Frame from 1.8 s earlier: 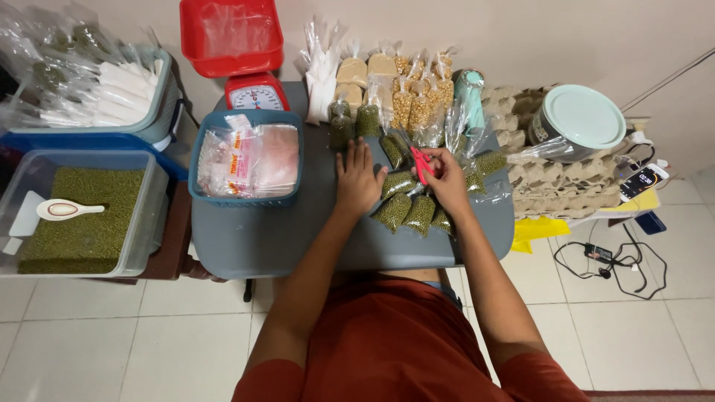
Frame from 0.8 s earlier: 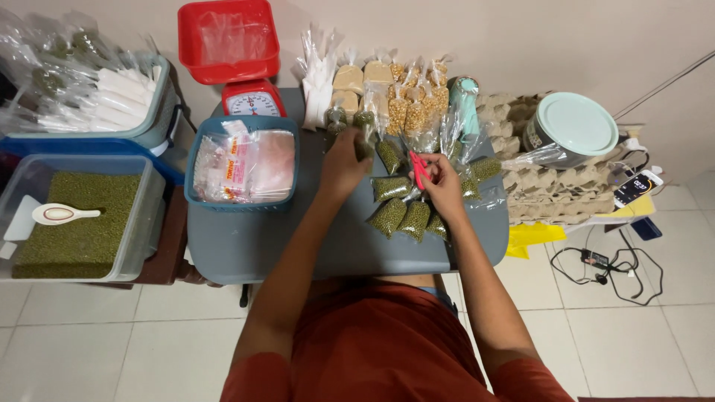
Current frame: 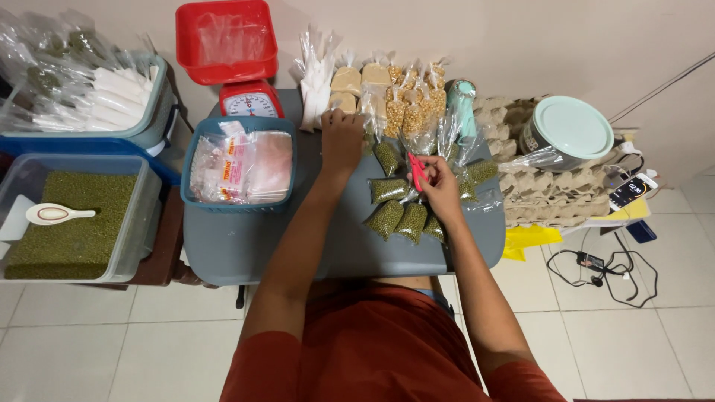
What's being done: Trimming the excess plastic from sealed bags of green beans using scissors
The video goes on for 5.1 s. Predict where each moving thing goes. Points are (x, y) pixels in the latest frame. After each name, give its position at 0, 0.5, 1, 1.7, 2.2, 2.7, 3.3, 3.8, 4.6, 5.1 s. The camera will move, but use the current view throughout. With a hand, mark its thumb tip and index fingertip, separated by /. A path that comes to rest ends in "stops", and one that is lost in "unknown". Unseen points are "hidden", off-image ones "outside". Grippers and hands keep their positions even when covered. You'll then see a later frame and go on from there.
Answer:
small bag of green beans: (387, 157) (387, 157) (392, 151) (347, 175) (341, 171) (336, 173) (350, 189) hidden hidden (352, 200)
left hand: (363, 142)/(358, 125) (385, 145)/(377, 127) (405, 168)/(404, 156) (354, 191)/(351, 177) (360, 190)/(339, 161) (356, 197)/(339, 165) (350, 187)/(339, 166) (359, 183)/(356, 155) (363, 201)/(356, 176) (346, 181)/(347, 175)

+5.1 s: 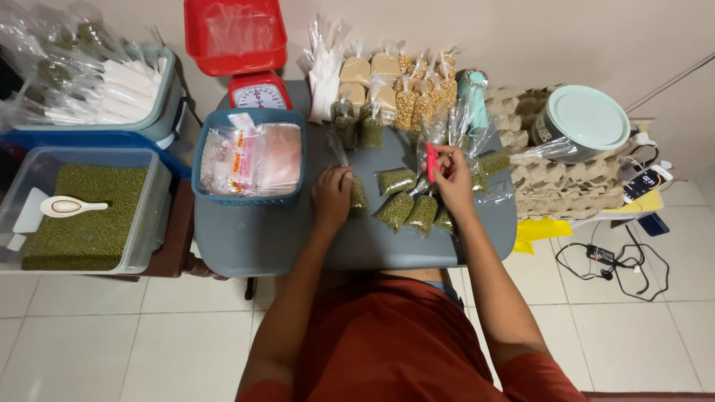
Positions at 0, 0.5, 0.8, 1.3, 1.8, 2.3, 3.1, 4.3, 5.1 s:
red-handled scissors: (430, 157) (419, 160) (410, 174) (402, 169) (395, 164) (397, 162) (418, 156) stops
left hand: (351, 174)/(352, 168) (356, 174)/(360, 161) (356, 171)/(362, 155) (361, 170)/(365, 153) (366, 175)/(370, 152) (365, 175)/(367, 148) (247, 13)/outside (385, 175)/(371, 145) (375, 200)/(364, 174)
right hand: (422, 164)/(435, 146) (421, 174)/(421, 151) (419, 187)/(417, 172) (410, 181)/(405, 169) (402, 173)/(398, 161) (408, 168)/(401, 159) (422, 167)/(422, 153) stops

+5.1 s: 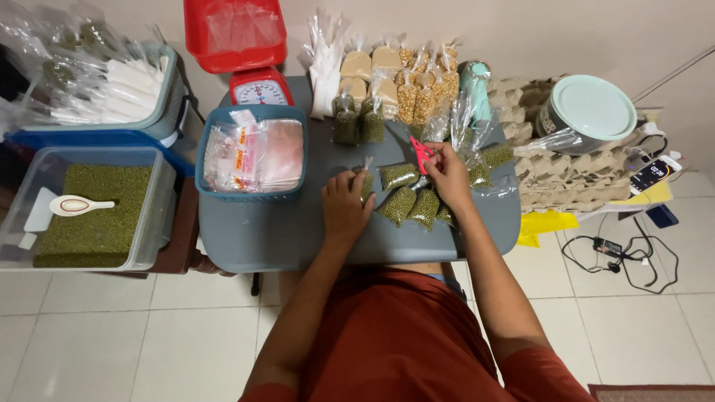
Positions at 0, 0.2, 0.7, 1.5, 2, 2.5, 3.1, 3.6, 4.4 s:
red-handled scissors: (419, 152) (418, 152) (418, 152) (418, 152) (418, 154) (418, 152) (423, 149) (434, 144) (434, 141)
small bag of green beans: (365, 186) (364, 183) (347, 182) (351, 177) (353, 175) (348, 174) (347, 172) (399, 116) (401, 116)
left hand: (375, 198)/(363, 172) (367, 196)/(363, 172) (335, 180)/(335, 165) (364, 183)/(358, 158) (371, 186)/(344, 165) (361, 173)/(341, 147) (360, 176)/(345, 159) (409, 129)/(401, 104) (398, 125)/(397, 98)
right hand: (423, 165)/(424, 147) (422, 165)/(423, 147) (422, 165)/(423, 147) (421, 165)/(423, 148) (420, 165)/(422, 148) (421, 165)/(422, 147) (426, 162)/(427, 143) (437, 155)/(439, 139) (436, 154)/(439, 137)

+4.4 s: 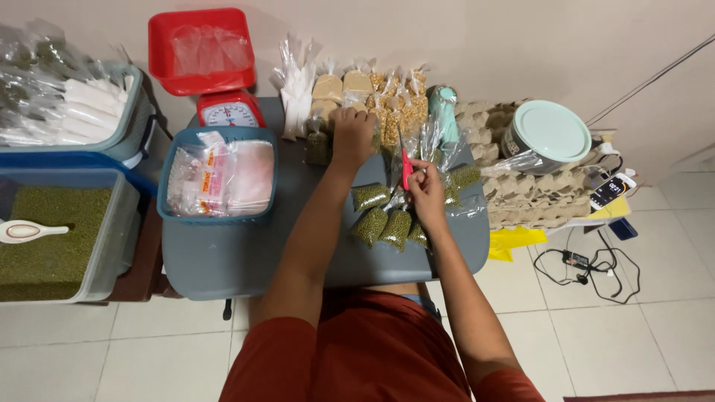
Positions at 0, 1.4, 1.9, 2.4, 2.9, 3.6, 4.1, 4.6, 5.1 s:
small bag of green beans: (370, 197) (357, 192) (325, 172) hidden hidden (331, 190) (326, 193) (331, 193) (335, 195)
left hand: (371, 147)/(370, 121) (373, 201)/(361, 184) (337, 189)/(330, 169) (344, 193)/(327, 168) (355, 201)/(336, 171) (338, 199)/(322, 173) (315, 198)/(313, 179) (342, 194)/(326, 172) (360, 203)/(350, 177)

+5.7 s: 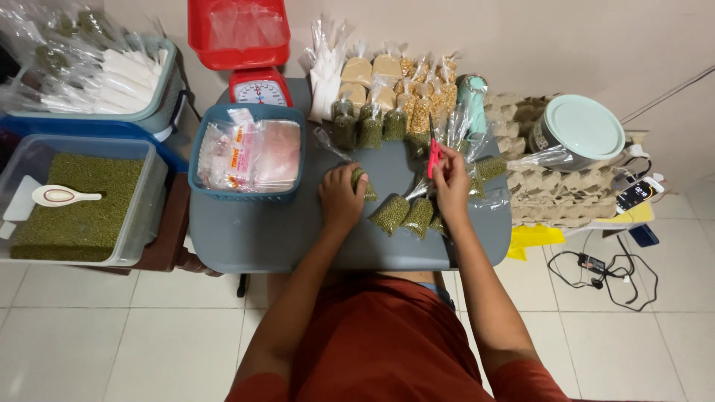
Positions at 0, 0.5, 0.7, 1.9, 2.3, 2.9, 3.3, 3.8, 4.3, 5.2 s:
red-handled scissors: (432, 154) (414, 159) (398, 157) (391, 99) (393, 95) (424, 111) (418, 153) (404, 158) (399, 156) (406, 155)
left hand: (366, 177)/(359, 164) (370, 184)/(375, 166) (372, 185)/(377, 169) (376, 182)/(378, 171) (375, 180)/(378, 169) (365, 176)/(372, 163) (363, 170)/(376, 152) (362, 166)/(373, 144) (366, 164)/(375, 144) (355, 134)/(359, 132)
right hand: (433, 168)/(441, 146) (403, 169)/(417, 146) (382, 164)/(399, 142) (373, 112)/(386, 96) (374, 106)/(389, 89) (420, 125)/(424, 106) (426, 163)/(429, 147) (408, 171)/(409, 160) (402, 167)/(403, 157) (416, 173)/(412, 156)

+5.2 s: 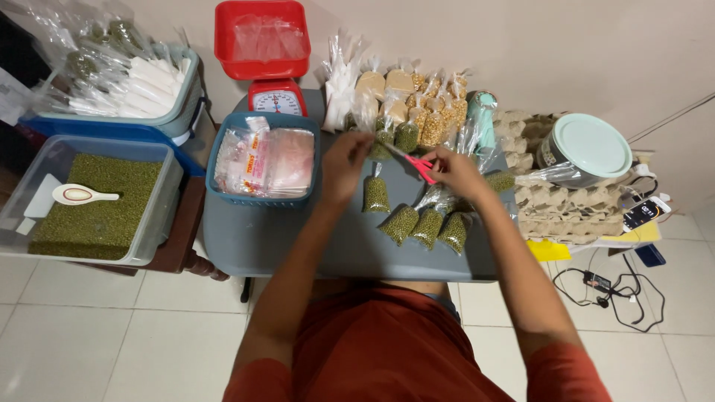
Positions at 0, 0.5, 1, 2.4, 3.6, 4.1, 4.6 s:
red-handled scissors: (417, 164) (430, 170) (427, 171) (432, 164) (432, 163) (433, 162) (439, 160)
small bag of green beans: (375, 193) (375, 193) (375, 193) hidden (371, 177) stops
clear plastic offcut: (364, 114) (283, 11) (260, 24) stops
left hand: (369, 141)/(373, 139) (274, 21)/(277, 9) (267, 35)/(244, 39) (385, 195)/(388, 166) (363, 173)/(364, 153) (388, 184)/(377, 154) (381, 183)/(372, 161)
right hand: (426, 182)/(422, 165) (433, 181)/(432, 169) (432, 182)/(431, 168) (432, 175)/(434, 158) (432, 174)/(435, 157) (433, 173)/(436, 156) (438, 169)/(441, 154)

